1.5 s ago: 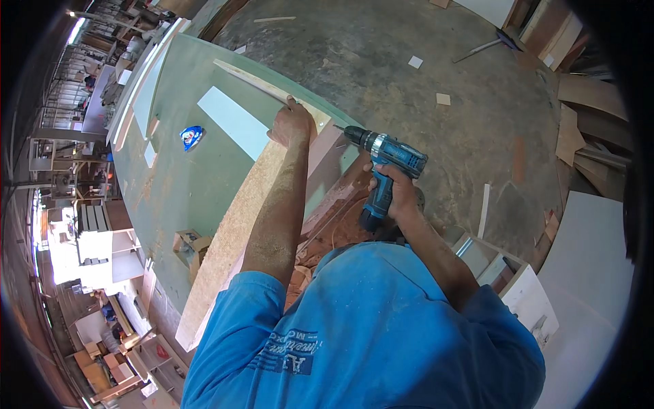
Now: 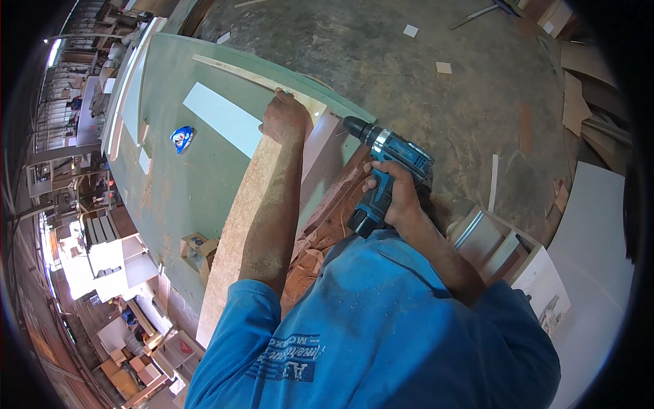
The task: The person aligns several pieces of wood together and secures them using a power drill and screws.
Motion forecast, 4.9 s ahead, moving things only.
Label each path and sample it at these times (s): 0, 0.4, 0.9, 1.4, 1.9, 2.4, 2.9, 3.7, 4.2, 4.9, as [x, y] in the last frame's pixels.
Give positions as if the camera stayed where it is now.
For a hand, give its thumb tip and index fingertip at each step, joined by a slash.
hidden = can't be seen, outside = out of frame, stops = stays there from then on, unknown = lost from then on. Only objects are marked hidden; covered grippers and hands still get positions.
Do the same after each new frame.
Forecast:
blue cordless drill: [391, 158] [395, 156] [397, 152] [398, 150] [399, 148] [394, 147] [395, 146] stops
long plywood board: [243, 215] [243, 210] [246, 196] [246, 186] [249, 180] [246, 196] [247, 192] [243, 192] stops
left hand: [279, 90]/[289, 102] [279, 88]/[289, 100] [278, 86]/[284, 95] [294, 95]/[276, 80] [328, 112]/[317, 78] [278, 89]/[255, 94] [288, 86]/[284, 99] [286, 83]/[283, 95] [285, 83]/[281, 94] [284, 81]/[276, 88]
right hand: [379, 163]/[374, 162] [382, 161]/[379, 159] [383, 158]/[378, 155] [385, 155]/[379, 154] [388, 154]/[381, 150] [380, 151]/[371, 152] [380, 149]/[372, 151] [384, 148]/[379, 148] stops

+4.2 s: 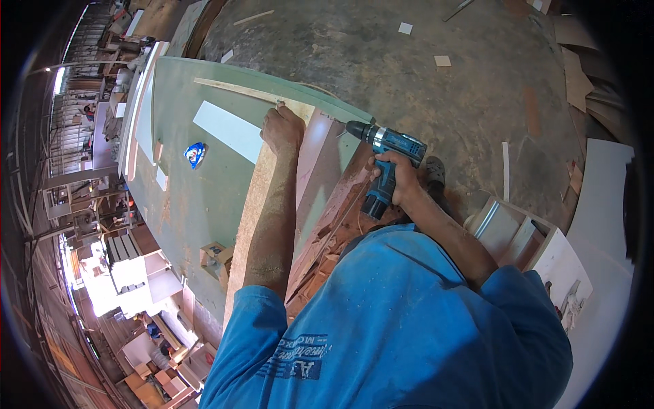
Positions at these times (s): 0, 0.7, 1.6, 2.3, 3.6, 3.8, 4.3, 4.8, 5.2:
blue cordless drill: [392, 150] [392, 150] [406, 104] [404, 65] [201, 88] [197, 102] [204, 90] [221, 70] [223, 65]
long plywood board: [253, 204] [251, 207] [263, 218] [264, 233] [264, 224] [270, 214] [267, 210] stops
left hand: [282, 104]/[281, 114] [281, 103]/[276, 109] [338, 140]/[346, 144] [313, 159]/[320, 159] [340, 136]/[351, 124] [339, 135]/[349, 123] [331, 134]/[342, 128] [324, 130]/[335, 121] [320, 126]/[331, 124]
right hand: [379, 156]/[377, 155] [381, 155]/[378, 154] [402, 110]/[398, 117] [405, 73]/[400, 78] [204, 86]/[206, 97] [207, 96]/[208, 107] [222, 76]/[218, 93] [239, 57]/[229, 77] [242, 55]/[233, 73]

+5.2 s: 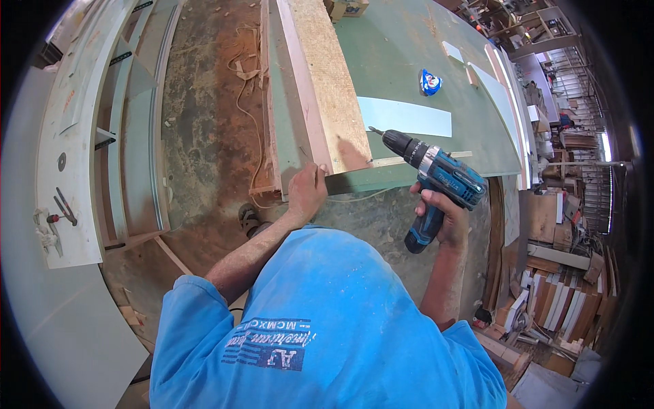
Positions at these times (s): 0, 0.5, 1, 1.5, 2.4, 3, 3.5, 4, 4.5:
blue cordless drill: [441, 176] [440, 174] [443, 152] [402, 102] stops
long plywood board: [323, 72] [323, 74] [324, 75] [324, 78] [319, 67] [323, 63] [316, 49] [316, 34] [289, 37]
short plywood board: [396, 161] [396, 161] [396, 161] [396, 161] [396, 161] [419, 167] [466, 189] [502, 228] [477, 222]
left hand: [324, 167]/[318, 175] [321, 167]/[316, 174] [319, 167]/[313, 176] [310, 167]/[306, 177] [313, 141]/[294, 141] [350, 112]/[320, 74] [336, 112]/[301, 71] [326, 97]/[297, 52] [303, 87]/[270, 56]
right hand: [427, 194]/[427, 172] [426, 191]/[426, 169] [431, 163]/[429, 150] [403, 105]/[399, 85] [360, 133]/[364, 115] [412, 171]/[407, 166] [471, 200]/[475, 189] [494, 240]/[499, 235] [474, 231]/[480, 220]

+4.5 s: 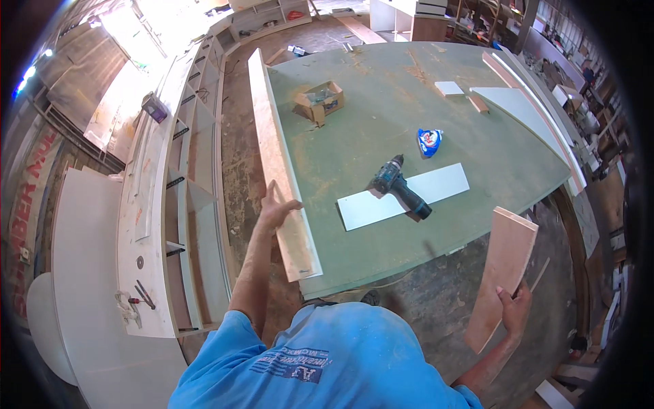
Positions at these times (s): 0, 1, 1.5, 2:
long plywood board: [277, 164] [295, 151] [295, 145] [296, 129]
short plywood board: [502, 278] [444, 373] [453, 344] [365, 181]
left hand: [299, 205]/[272, 181] [340, 199]/[328, 194] [351, 198]/[336, 196] [307, 140]/[319, 129]
right hand: [501, 289]/[509, 273] [429, 384]/[446, 376] [428, 358]/[451, 349] [314, 185]/[345, 167]

